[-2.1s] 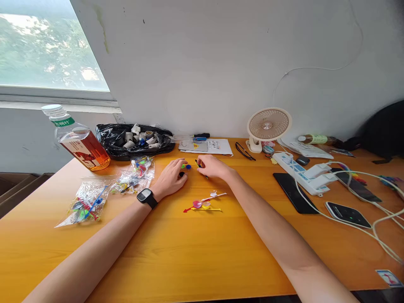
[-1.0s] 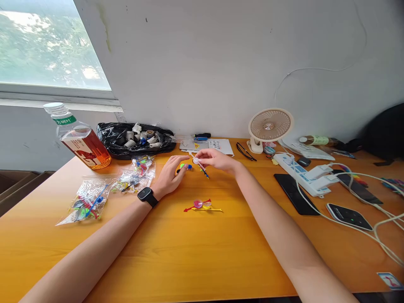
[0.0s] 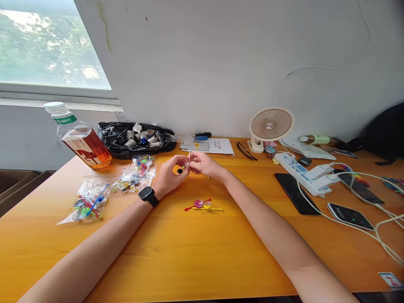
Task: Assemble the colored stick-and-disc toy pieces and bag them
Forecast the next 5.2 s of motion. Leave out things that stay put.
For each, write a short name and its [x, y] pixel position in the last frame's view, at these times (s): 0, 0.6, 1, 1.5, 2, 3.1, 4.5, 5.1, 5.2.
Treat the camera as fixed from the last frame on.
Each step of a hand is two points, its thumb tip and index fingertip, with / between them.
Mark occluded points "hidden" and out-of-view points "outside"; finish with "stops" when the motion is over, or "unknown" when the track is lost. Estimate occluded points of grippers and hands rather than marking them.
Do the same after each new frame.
white toy stick: [189, 162] [201, 167] [199, 170] [194, 173] [194, 170] [194, 170] hidden hidden hidden
red toy stick: [198, 205] [198, 205] [198, 205] [198, 205] [193, 203] [187, 155] [195, 170] [202, 172] [202, 172]
yellow toy stick: [208, 208] [208, 208] [208, 208] [208, 208] [208, 208] [208, 208] [208, 208] [204, 203] [200, 190]
white toy disc: [187, 163] [189, 172] stops
red toy disc: [198, 203] [198, 203] [198, 203] [198, 203] hidden [185, 157] [181, 175] stops
yellow toy disc: [207, 205] [207, 205] [207, 205] [207, 205] [207, 205] [207, 205] [207, 205] [200, 191] [198, 188]
left hand: [188, 167]/[188, 163] [193, 176]/[195, 173] [188, 171]/[188, 165] [186, 172]/[188, 165] [180, 167]/[185, 161] [188, 162]/[185, 155] [182, 179]/[184, 174] [184, 174]/[184, 174] [182, 168]/[184, 170]
right hand: [189, 167]/[189, 162] [199, 164]/[197, 162] [198, 170]/[197, 164] [193, 169]/[194, 167] [198, 205]/[198, 201] [187, 158]/[186, 155] [190, 170]/[190, 169] [207, 207]/[204, 203] [202, 194]/[196, 192]

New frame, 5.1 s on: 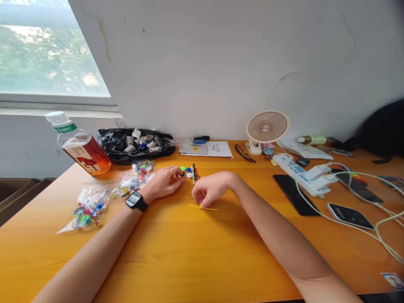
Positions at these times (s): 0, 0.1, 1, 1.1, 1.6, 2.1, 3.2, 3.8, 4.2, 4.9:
yellow toy stick: [203, 207] [198, 194] [187, 163] [188, 163] [194, 166] [201, 173] [191, 171] [190, 170] [188, 165] [187, 165]
yellow toy disc: [198, 195] [197, 193] [186, 165] [186, 165] [188, 173] [189, 181] [188, 180] [187, 179] [185, 173] [184, 173]
left hand: [183, 179]/[183, 178] [181, 173]/[182, 174] [188, 170]/[188, 164] [188, 170]/[189, 167] [192, 177]/[190, 178] [191, 184]/[186, 186] [190, 184]/[189, 167] [180, 181]/[184, 178] [180, 176]/[184, 174] [177, 176]/[183, 164]
right hand: [206, 211]/[203, 207] [200, 198]/[195, 196] [186, 168]/[186, 164] [187, 169]/[186, 165] [188, 173]/[192, 170] [198, 174]/[196, 169] [192, 179]/[186, 172] [188, 180]/[185, 174] [186, 174]/[182, 169] [184, 177]/[182, 164]

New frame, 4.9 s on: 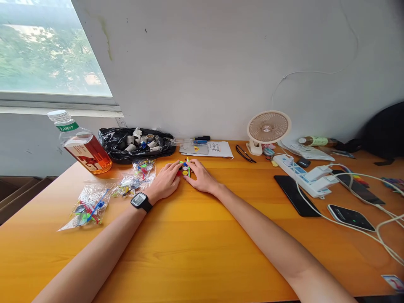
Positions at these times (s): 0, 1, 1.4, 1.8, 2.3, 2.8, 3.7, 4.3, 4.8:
clear plastic toy bag: [145, 170] [143, 180] [142, 175] [162, 168] [219, 167] [189, 139] [187, 136] stops
yellow toy stick: hidden hidden hidden hidden hidden [192, 192] [208, 174] [210, 157] [207, 153]
left hand: [178, 175]/[184, 164] [153, 156]/[143, 151] [150, 168]/[141, 157] [169, 163]/[158, 150] [222, 150]/[215, 147] [184, 123]/[180, 125] [195, 162]/[197, 162] [190, 168]/[193, 170] [211, 150]/[205, 149]
right hand: [185, 176]/[183, 164] [181, 179]/[187, 163] [185, 173]/[189, 164] [194, 190]/[198, 179] [221, 178]/[218, 170] [222, 160]/[222, 159] [213, 181]/[212, 176] [210, 165]/[211, 161] [201, 152]/[201, 146]

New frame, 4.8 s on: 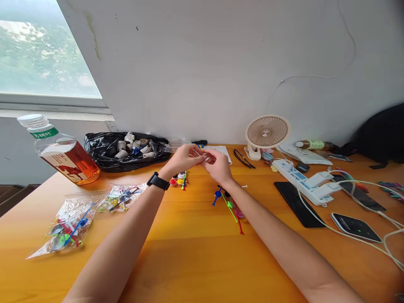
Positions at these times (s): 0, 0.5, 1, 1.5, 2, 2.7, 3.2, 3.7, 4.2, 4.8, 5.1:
yellow toy stick: [204, 162] [201, 157] [202, 156] [205, 169] [209, 176] stops
blue toy stick: [217, 196] [217, 196] [217, 196] [217, 196] [216, 193] [208, 160] [205, 172] [209, 174] stops
black toy stick: [228, 194] [228, 194] [228, 194] [228, 194] [228, 194] [228, 194] [228, 194] [228, 194] [222, 180] [212, 156] [214, 161]
left hand: [209, 159]/[202, 157] [203, 162]/[200, 159] [204, 163]/[201, 158] [201, 169]/[202, 168] [194, 172]/[196, 170] [209, 165]/[210, 160] [204, 175]/[204, 173] [199, 174]/[201, 169] [194, 173]/[197, 167] [211, 157]/[210, 155] [205, 167]/[209, 160]
right hand: [198, 160]/[198, 154] [198, 162]/[201, 158] [199, 159]/[201, 155] [203, 170]/[201, 167] [221, 198]/[219, 193] [207, 162]/[209, 158] [205, 175]/[206, 168] [219, 185]/[225, 183] [214, 186]/[217, 183] [207, 158]/[209, 156] [207, 161]/[208, 162]

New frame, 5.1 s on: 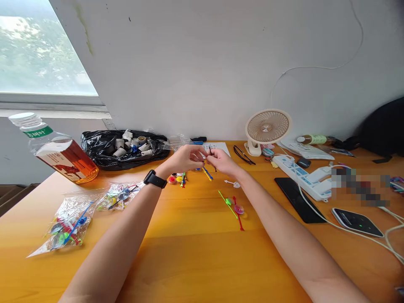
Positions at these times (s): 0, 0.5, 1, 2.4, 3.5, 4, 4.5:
black toy stick: [212, 158] [211, 172] stops
white toy stick: [234, 183] [234, 183] [235, 182] [211, 152] [211, 170] stops
green toy stick: [229, 203] [229, 203] [229, 203] [229, 203] [229, 203] [229, 203] [219, 180]
left hand: [203, 164]/[207, 157] [199, 182]/[201, 179] [197, 187]/[201, 184] [210, 155]/[207, 149] [205, 181]/[207, 181] [199, 178]/[202, 170] [199, 177]/[202, 170]
right hand: [205, 158]/[206, 159] [218, 170]/[221, 171] [227, 183]/[230, 181] [207, 147]/[209, 150] [213, 168]/[212, 167] [228, 200]/[225, 198] [219, 178]/[214, 178]

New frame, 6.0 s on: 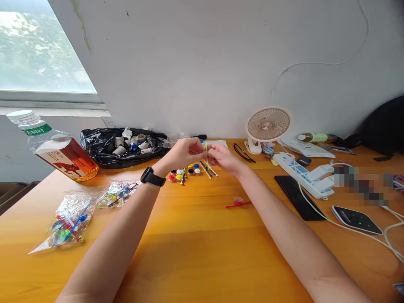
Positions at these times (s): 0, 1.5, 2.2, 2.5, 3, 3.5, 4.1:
green toy stick: [206, 153] [211, 170] [211, 170] [211, 170] [211, 170] hidden hidden
red toy stick: [239, 204] [247, 205] [232, 171] [208, 146] [216, 153] [218, 172] [209, 169]
left hand: [207, 156]/[203, 154] [192, 177]/[195, 171] [229, 178]/[236, 174] [210, 148]/[208, 147] [209, 156]/[209, 153] [212, 185]/[217, 185] [196, 170]/[200, 165]
right hand: [204, 154]/[205, 152] [240, 204]/[237, 188] [222, 154]/[219, 156] [210, 149]/[209, 144] [208, 153]/[209, 150] [213, 166]/[210, 164] [207, 168]/[204, 164]

